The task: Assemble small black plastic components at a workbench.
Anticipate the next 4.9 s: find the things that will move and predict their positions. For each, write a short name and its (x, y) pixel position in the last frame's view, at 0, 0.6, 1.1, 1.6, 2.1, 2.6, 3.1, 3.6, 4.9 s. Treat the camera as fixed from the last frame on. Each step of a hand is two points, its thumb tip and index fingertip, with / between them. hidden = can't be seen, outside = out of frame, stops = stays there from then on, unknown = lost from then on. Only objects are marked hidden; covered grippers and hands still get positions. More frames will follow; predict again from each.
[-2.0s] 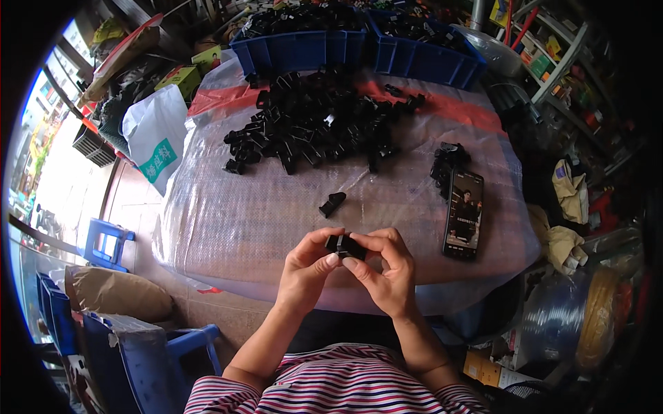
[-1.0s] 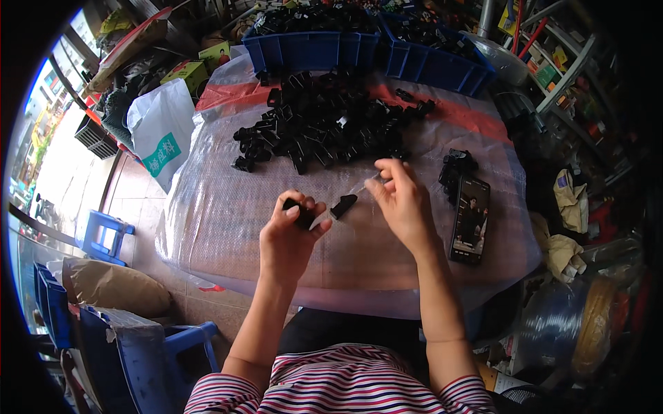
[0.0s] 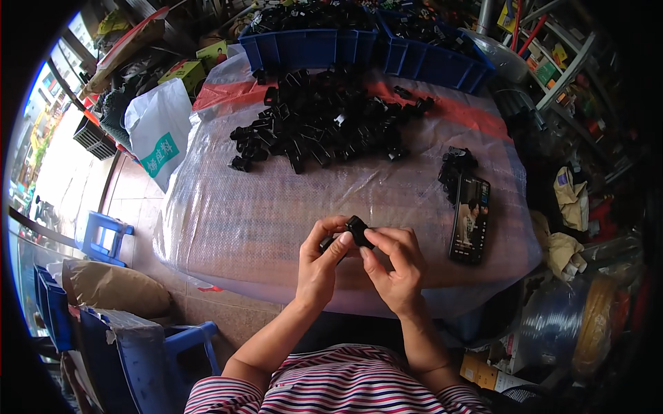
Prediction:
black plastic clip assembly: (334, 240) (293, 217) (342, 154) (340, 217) (332, 239) (334, 243) (327, 235) (312, 225) hidden
small black plastic insert: hidden hidden (379, 204) (365, 208) (359, 220) (357, 232) hidden hidden hidden
left hand: (347, 235)/(348, 222) (286, 206)/(293, 202) (340, 162)/(353, 139) (350, 210)/(358, 200) (348, 237)/(342, 210) (347, 239)/(350, 215) (318, 221)/(325, 209) (297, 196)/(327, 191) (357, 133)/(354, 109)
right hand: (365, 250)/(370, 232) (389, 167)/(389, 146) (388, 204)/(387, 195) (374, 215)/(374, 197) (359, 231)/(366, 208) (354, 245)/(363, 224) (376, 221)/(379, 191) (401, 144)/(414, 138) (361, 265)/(358, 252)

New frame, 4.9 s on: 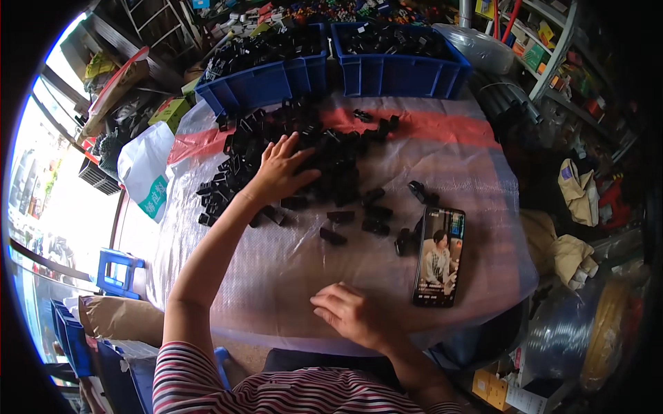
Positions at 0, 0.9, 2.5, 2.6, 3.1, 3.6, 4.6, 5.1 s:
black plastic clip assembly: hidden (279, 242) (275, 287) (263, 284) (258, 286) (265, 288) (247, 223) (243, 245)
small black plastic insert: (333, 237) (340, 266) (287, 288) hidden hidden hidden hidden hidden
small black plastic insert: hidden hidden hidden hidden hidden hidden (294, 239) (296, 259)
left hand: (314, 176)/(310, 149) (272, 250)/(281, 234) (275, 293)/(279, 269) (263, 292)/(268, 267) (253, 292)/(260, 263) (259, 297)/(266, 263) (245, 236)/(252, 221) (243, 252)/(245, 237)
right hand: (319, 314)/(315, 303) (334, 275)/(335, 254) (287, 296)/(290, 278) (276, 294)/(278, 278) (265, 301)/(266, 280) (271, 303)/(264, 273) (307, 250)/(301, 236) (306, 268)/(301, 252)

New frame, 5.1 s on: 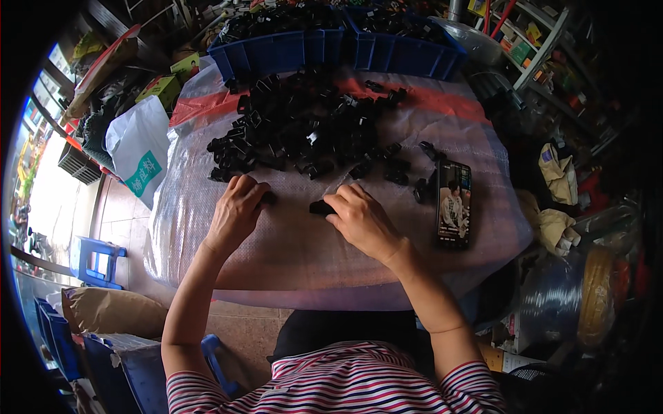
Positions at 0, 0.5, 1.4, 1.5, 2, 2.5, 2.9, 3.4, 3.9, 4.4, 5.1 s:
black plastic clip assembly: (264, 197) (301, 240) (305, 238) (302, 240) (278, 248) (282, 239) (295, 250) (296, 248) (246, 232) (295, 230) (264, 241)
small black plastic insert: (322, 208) (323, 231) hidden hidden hidden hidden hidden hidden hidden hidden hidden
small black plastic insert: hidden hidden hidden hidden (310, 163) (337, 173) (315, 225) hidden hidden hidden hidden
left hand: (263, 204)/(268, 187) (305, 243)/(308, 220) (309, 237)/(306, 214) (301, 236)/(304, 216) (278, 225)/(281, 207) (275, 229)/(276, 204) (297, 234)/(299, 211) (297, 237)/(296, 216) (233, 214)/(234, 199) (285, 220)/(292, 204) (252, 224)/(253, 213)
right hand: (332, 217)/(328, 199) (329, 243)/(331, 215) (315, 249)/(315, 224) (309, 248)/(311, 222) (308, 173)/(309, 153) (338, 182)/(334, 166) (317, 234)/(322, 210) (305, 245)/(307, 220) (283, 168)/(276, 159) (375, 176)/(362, 160) (371, 178)/(376, 159)

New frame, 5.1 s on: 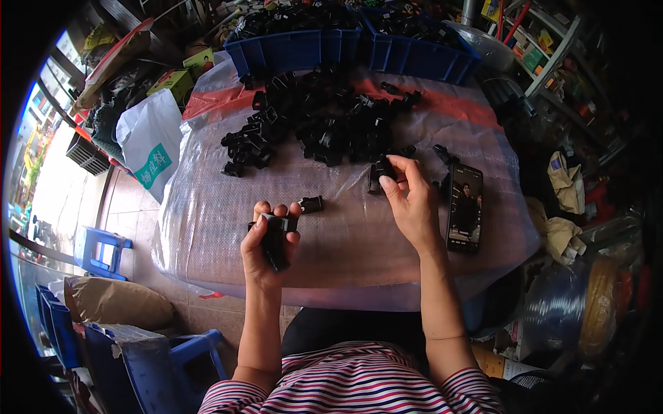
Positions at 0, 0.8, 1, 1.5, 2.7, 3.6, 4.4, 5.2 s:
black plastic clip assembly: (275, 238) (322, 245) (328, 258) (335, 248) (332, 244) (386, 20) hidden hidden
small black plastic insert: (380, 174) (365, 216) (372, 220) (385, 229) (360, 241) hidden hidden hidden
black plastic buckle piece: (311, 205) (311, 205) (311, 205) (311, 205) (311, 205) (311, 205) (311, 205) (360, 237)
small black plastic insert: hidden hidden hidden hidden hidden hidden (371, 193) (397, 201)
left hand: (263, 220)/(264, 209) (326, 246)/(323, 211) (327, 244)/(336, 214) (337, 241)/(342, 219) (344, 248)/(337, 225) (386, 6)/(391, 11) (292, 229)/(291, 189) (362, 257)/(359, 216)
right hand: (384, 178)/(389, 159) (351, 228)/(360, 202) (337, 248)/(345, 233) (370, 245)/(381, 215) (358, 251)/(355, 233) (366, 220)/(362, 193) (365, 202)/(367, 182) (370, 235)/(367, 218)

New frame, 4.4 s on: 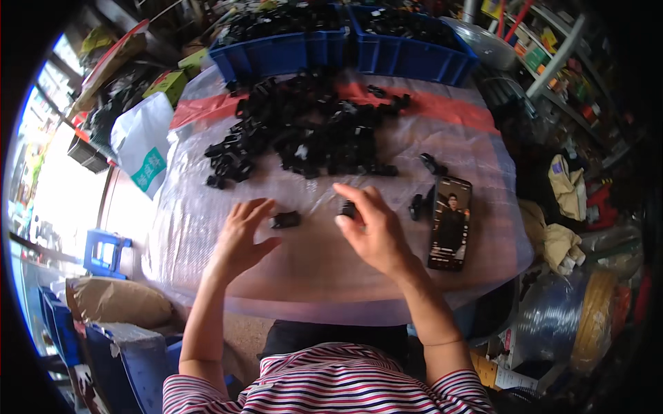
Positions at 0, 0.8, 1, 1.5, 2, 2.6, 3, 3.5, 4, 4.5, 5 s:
black plastic buckle piece: (285, 219) (330, 258) (328, 264) (326, 253) (316, 254) (226, 179) (297, 245) (297, 255) (295, 253) (258, 240) (278, 249)
small black plastic insert: (348, 209) (373, 220) (373, 220) (373, 220) (373, 220) (364, 225) (326, 246) (321, 254) hidden hidden hidden
left hand: (274, 240)/(273, 201) (332, 277)/(336, 232) (341, 283)/(333, 237) (320, 260)/(326, 235) (319, 261)/(322, 230) (237, 182)/(231, 168) (313, 254)/(313, 232) (311, 253)/(314, 227) (309, 250)/(311, 228) (252, 228)/(256, 215) (263, 237)/(289, 222)
right hand: (344, 217)/(344, 198) (344, 253)/(342, 236) (337, 255)/(342, 237) (358, 252)/(367, 230) (326, 270)/(332, 245) (369, 228)/(362, 205) (337, 255)/(342, 234) (332, 262)/(338, 245) (321, 261)/(322, 243) (305, 169)/(305, 152) (328, 194)/(319, 172)

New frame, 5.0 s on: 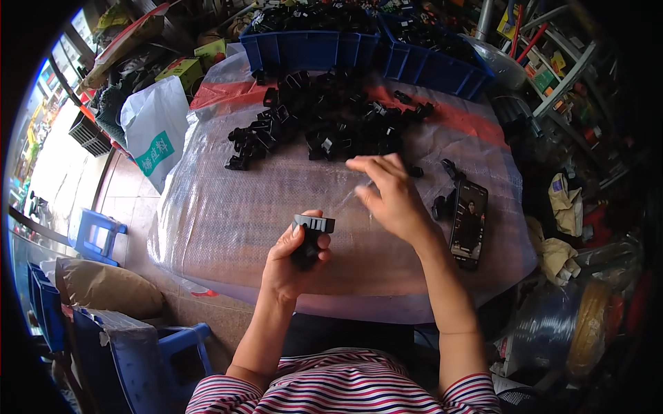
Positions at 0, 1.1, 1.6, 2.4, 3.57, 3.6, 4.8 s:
black plastic buckle piece: (309, 238) (319, 239) (324, 244) (323, 245) (333, 239) (339, 236) hidden
small black plastic insert: hidden (346, 214) (357, 236) (354, 244) hidden hidden hidden
left hand: (293, 225)/(317, 213) (322, 241)/(322, 220) (333, 251)/(331, 226) (340, 253)/(334, 226) (340, 237)/(334, 221) (342, 235)/(338, 217) (277, 149)/(265, 135)
right hand: (359, 188)/(353, 165) (350, 230)/(357, 208) (354, 249)/(351, 223) (354, 260)/(359, 232) (333, 246)/(338, 216) (333, 241)/(337, 213) (437, 54)/(443, 53)

